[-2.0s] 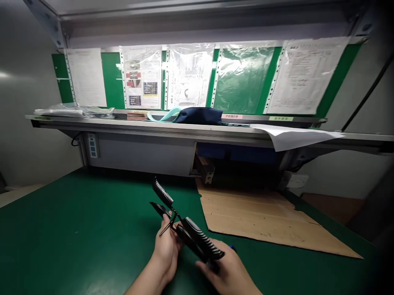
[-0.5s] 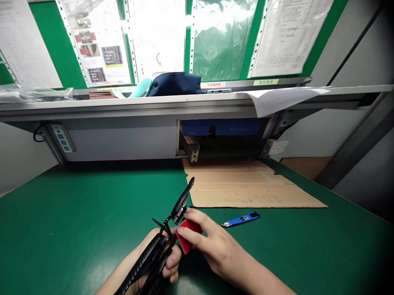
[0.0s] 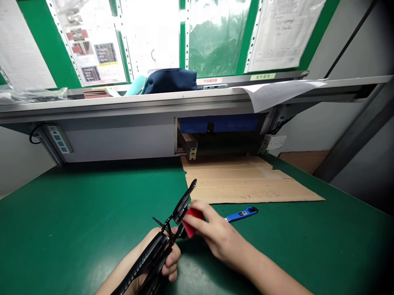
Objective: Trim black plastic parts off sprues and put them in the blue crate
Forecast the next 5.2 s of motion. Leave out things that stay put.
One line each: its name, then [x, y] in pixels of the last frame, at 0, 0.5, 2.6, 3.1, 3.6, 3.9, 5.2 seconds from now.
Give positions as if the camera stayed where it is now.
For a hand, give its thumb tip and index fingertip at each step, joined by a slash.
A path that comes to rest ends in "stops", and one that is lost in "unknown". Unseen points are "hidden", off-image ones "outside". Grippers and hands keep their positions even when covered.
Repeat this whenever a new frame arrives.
black plastic sprue: [167, 229] [166, 228] [184, 259] [183, 213] [175, 215] [187, 243] hidden
long curved black plastic part: [139, 265] [140, 263] hidden [205, 248] [157, 249] hidden hidden
curved black plastic part: [184, 201] [183, 201] hidden [172, 190] [188, 193] [204, 256] hidden
left hand: [176, 224]/[170, 259] [174, 228]/[171, 258] [184, 244]/[174, 257] [181, 220]/[179, 230] [163, 205]/[165, 222] [184, 228]/[178, 247] unknown
right hand: [198, 231]/[180, 223] [198, 230]/[180, 224] [202, 229]/[199, 227] [196, 225]/[194, 206] [205, 270]/[197, 245] [214, 250]/[200, 250] unknown

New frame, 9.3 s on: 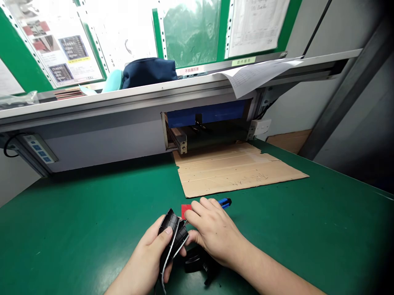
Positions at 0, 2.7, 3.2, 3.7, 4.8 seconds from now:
blue utility knife: [212, 208] hidden hidden [289, 258] [199, 209]
curved black plastic part: [194, 262] hidden hidden [164, 225] [160, 229]

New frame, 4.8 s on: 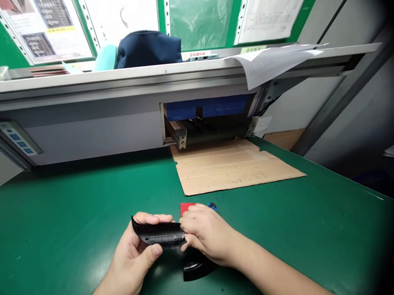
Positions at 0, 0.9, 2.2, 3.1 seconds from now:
long curved black plastic part: [198, 269] [178, 254] [159, 231] [161, 236]
curved black plastic part: [159, 233] [161, 239] [152, 253] [154, 261]
left hand: [160, 240]/[157, 223] [165, 226]/[172, 225] [160, 238]/[156, 216] [161, 247]/[157, 220]
right hand: [177, 241]/[191, 239] [195, 227]/[186, 234] [177, 235]/[188, 233] [189, 253]/[198, 252]

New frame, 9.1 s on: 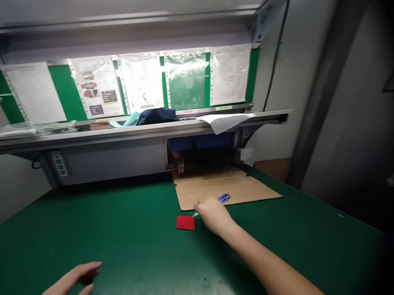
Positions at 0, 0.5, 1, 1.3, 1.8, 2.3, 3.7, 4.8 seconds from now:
red sanding pad: [186, 223] [186, 223] [186, 223] [186, 223] [186, 223] [183, 207] [173, 224] [183, 209]
blue utility knife: [215, 203] [210, 171] [214, 186] [179, 224] [207, 210] [206, 205] stops
black plastic sprue with parts: hidden hidden [208, 170] [143, 210] [139, 219] [150, 222] [157, 228] [159, 230]
curved black plastic part: hidden hidden hidden [134, 201] [154, 200] [163, 204] [168, 217] [173, 219]
right hand: [191, 210]/[196, 212] [205, 170]/[208, 172] [204, 182]/[208, 189] [166, 241]/[168, 239] [192, 212]/[192, 207] [184, 213]/[179, 203] [179, 221]/[168, 221] [181, 209]/[178, 215]

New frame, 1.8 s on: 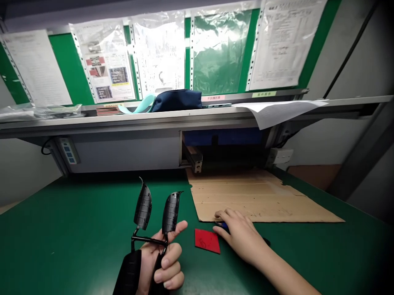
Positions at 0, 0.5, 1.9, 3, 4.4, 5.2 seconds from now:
red sanding pad: [207, 240] [207, 225] [195, 251] [209, 230] [214, 245] [214, 245]
blue utility knife: [240, 233] [254, 240] stops
black plastic sprue with parts: [150, 239] [164, 243] [171, 250] [174, 254] outside [183, 234]
curved black plastic part: [171, 212] [181, 218] [187, 235] [194, 239] hidden [228, 226]
left hand: [167, 229]/[186, 223] [176, 232]/[189, 238] [180, 250]/[181, 270] [185, 245]/[200, 255] outside [174, 228]/[172, 245]
right hand: [216, 227]/[215, 221] [210, 235]/[202, 219] [205, 249]/[189, 246] [207, 231]/[202, 237] outside [211, 226]/[210, 224]

